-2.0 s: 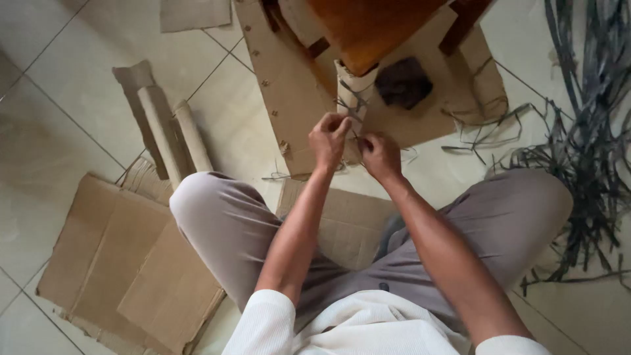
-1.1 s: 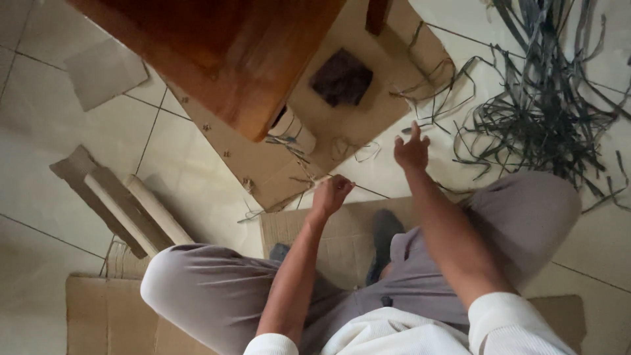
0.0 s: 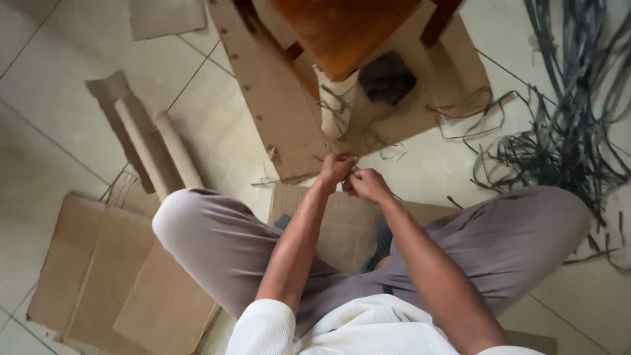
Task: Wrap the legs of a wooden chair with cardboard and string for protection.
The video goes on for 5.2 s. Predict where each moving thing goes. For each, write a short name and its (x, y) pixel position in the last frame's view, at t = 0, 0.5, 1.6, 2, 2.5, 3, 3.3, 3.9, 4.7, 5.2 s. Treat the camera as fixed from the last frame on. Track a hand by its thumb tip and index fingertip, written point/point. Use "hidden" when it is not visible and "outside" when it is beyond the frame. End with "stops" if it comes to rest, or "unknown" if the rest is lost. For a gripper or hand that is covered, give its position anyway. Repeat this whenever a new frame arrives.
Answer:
dark gray plastic string: (353, 172) (354, 157) (345, 107) (334, 121) (333, 120) (336, 125) (336, 132) (337, 135) (325, 137) (325, 130)
left hand: (354, 159)/(354, 155) (352, 161)/(355, 161) (304, 112)/(302, 83) (300, 120)/(302, 120) (315, 126)/(315, 129) (324, 127)/(326, 131) (328, 131)/(329, 135) (333, 134)/(334, 138) (321, 143)/(323, 136) (317, 122)/(321, 125)
right hand: (349, 176)/(346, 187) (360, 144)/(353, 147) (344, 82)/(341, 83) (349, 91)/(350, 95) (359, 118)/(360, 117) (343, 132)/(344, 137) (332, 141)/(335, 145) (342, 137)/(342, 137) (329, 132)/(328, 127) (332, 134)/(330, 130)

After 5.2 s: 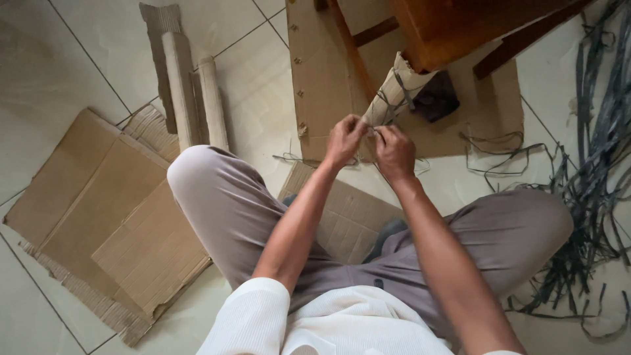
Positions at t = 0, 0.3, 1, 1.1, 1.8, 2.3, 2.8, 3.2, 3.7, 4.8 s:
dark gray plastic string: (371, 128) (372, 128) (375, 126) (374, 127) (378, 117) (377, 115) (379, 117) (379, 119) (375, 123) (380, 117)
left hand: (365, 119)/(366, 123) (368, 120)/(373, 122) (370, 130)/(371, 121) (373, 131)/(370, 124) (356, 115)/(355, 115) (352, 108)/(351, 109) (357, 112)/(359, 110) (357, 128)/(369, 121) (370, 128)/(368, 125) (375, 113)/(373, 116)
right hand: (377, 134)/(377, 129) (377, 132)/(377, 130) (377, 129)/(377, 126) (376, 130)/(377, 126) (396, 124)/(397, 125) (397, 128)/(395, 125) (393, 134)/(394, 128) (387, 131)/(386, 125) (379, 124)/(379, 117) (383, 119)/(389, 119)

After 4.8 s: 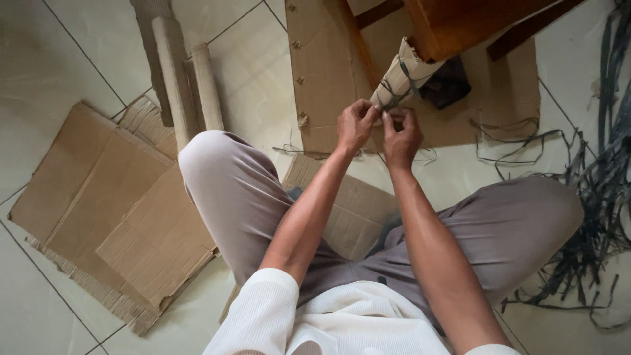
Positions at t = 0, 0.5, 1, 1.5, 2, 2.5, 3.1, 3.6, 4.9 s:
dark gray plastic string: (383, 109) (381, 110) (378, 110) (377, 111) (376, 106) (378, 104) (385, 106) (405, 98) (405, 98)
dark gray plastic string: (505, 131) (505, 131) (505, 131) (505, 131) (505, 131) (505, 131) (505, 131) (505, 131) (463, 136)
left hand: (377, 105)/(375, 109) (376, 106)/(373, 109) (373, 106)/(371, 107) (371, 105)/(371, 109) (366, 95)/(367, 101) (366, 99)/(364, 104) (375, 118)/(375, 123) (390, 150)/(385, 153) (392, 150)/(387, 153)
right hand: (386, 113)/(392, 112) (384, 116)/(384, 111) (383, 119)/(381, 112) (383, 117)/(387, 116) (386, 116)/(392, 118) (389, 115)/(393, 117) (415, 119)/(415, 122) (435, 139)/(436, 139) (434, 149)/(436, 145)

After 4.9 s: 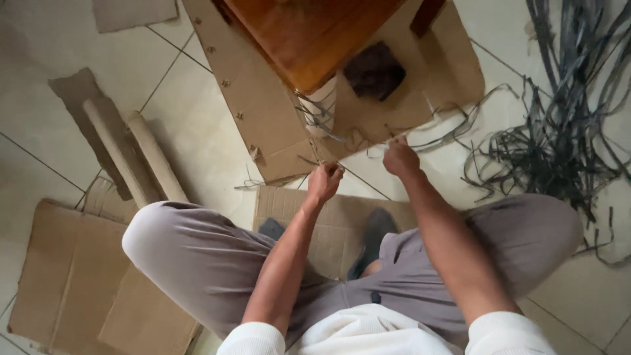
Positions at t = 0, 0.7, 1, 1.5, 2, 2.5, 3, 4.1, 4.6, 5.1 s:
dark gray plastic string: (409, 133) (370, 154) (322, 166) (308, 166) (294, 166) (295, 160) (303, 163) (308, 165) (333, 170) (324, 126)
left hand: (342, 169)/(340, 172) (340, 163)/(337, 161) (325, 156)/(327, 155) (315, 155)/(320, 160) (271, 143)/(280, 135) (299, 144)/(306, 135) (308, 153)/(312, 142) (314, 154)/(313, 152) (315, 151)/(313, 152) (288, 131)/(284, 121)
right hand: (388, 151)/(390, 145) (372, 152)/(373, 141) (330, 174)/(325, 170) (323, 151)/(318, 144) (316, 162)/(318, 169) (315, 161)/(309, 152) (317, 159)/(317, 160) (323, 155)/(321, 149) (347, 143)/(352, 146) (376, 84)/(386, 86)

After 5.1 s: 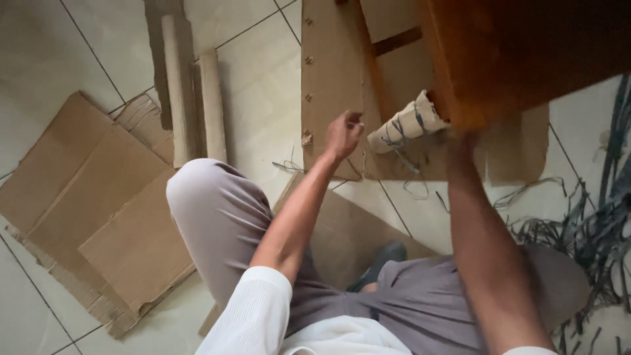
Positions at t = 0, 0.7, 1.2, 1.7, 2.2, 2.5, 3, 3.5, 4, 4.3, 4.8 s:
dark gray plastic string: (399, 133) (388, 135) (388, 143) (382, 141) (376, 147) (376, 149) (376, 155) (374, 163) (380, 162) stops
left hand: (361, 123)/(360, 113) (374, 132)/(373, 129) (379, 144)/(378, 142) (379, 153)/(377, 151) (372, 155)/(370, 157) (371, 158)/(369, 159) (375, 166)/(371, 166) (380, 164)/(379, 166) (382, 167)/(381, 166) (377, 168)/(379, 164) (370, 173)/(370, 169)
right hand: (449, 118)/(457, 123) (408, 124)/(404, 123) (410, 145)/(410, 142) (393, 159)/(393, 160) (385, 172)/(388, 173) (393, 175)/(395, 176) (394, 176)/(395, 178) (372, 181)/(373, 181) (385, 158)/(389, 151) stops

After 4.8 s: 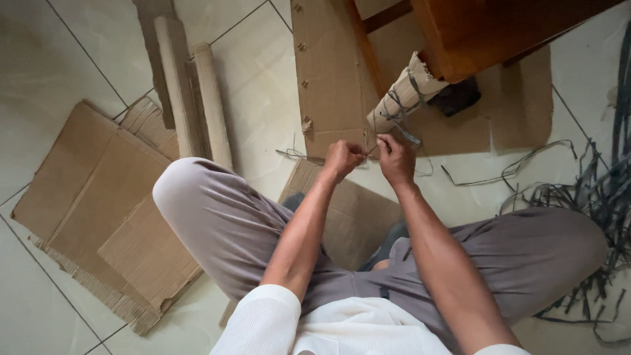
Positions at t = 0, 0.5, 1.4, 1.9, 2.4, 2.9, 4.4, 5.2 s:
dark gray plastic string: (372, 147) (371, 137) (377, 131) (371, 138) (377, 126) (380, 127) (380, 132) (384, 132)
left hand: (363, 156)/(363, 153) (357, 127)/(362, 129) (374, 138)/(380, 134) (361, 144)/(356, 145) (351, 127)/(347, 127) (353, 126)/(347, 126) (376, 128)/(378, 132) (378, 129)/(382, 135)
right hand: (378, 139)/(379, 136) (377, 140)/(376, 138) (377, 141)/(379, 142) (378, 141)/(380, 142) (392, 134)/(392, 135) (396, 140)/(397, 142) (381, 140)/(382, 138) (387, 137)/(390, 137)

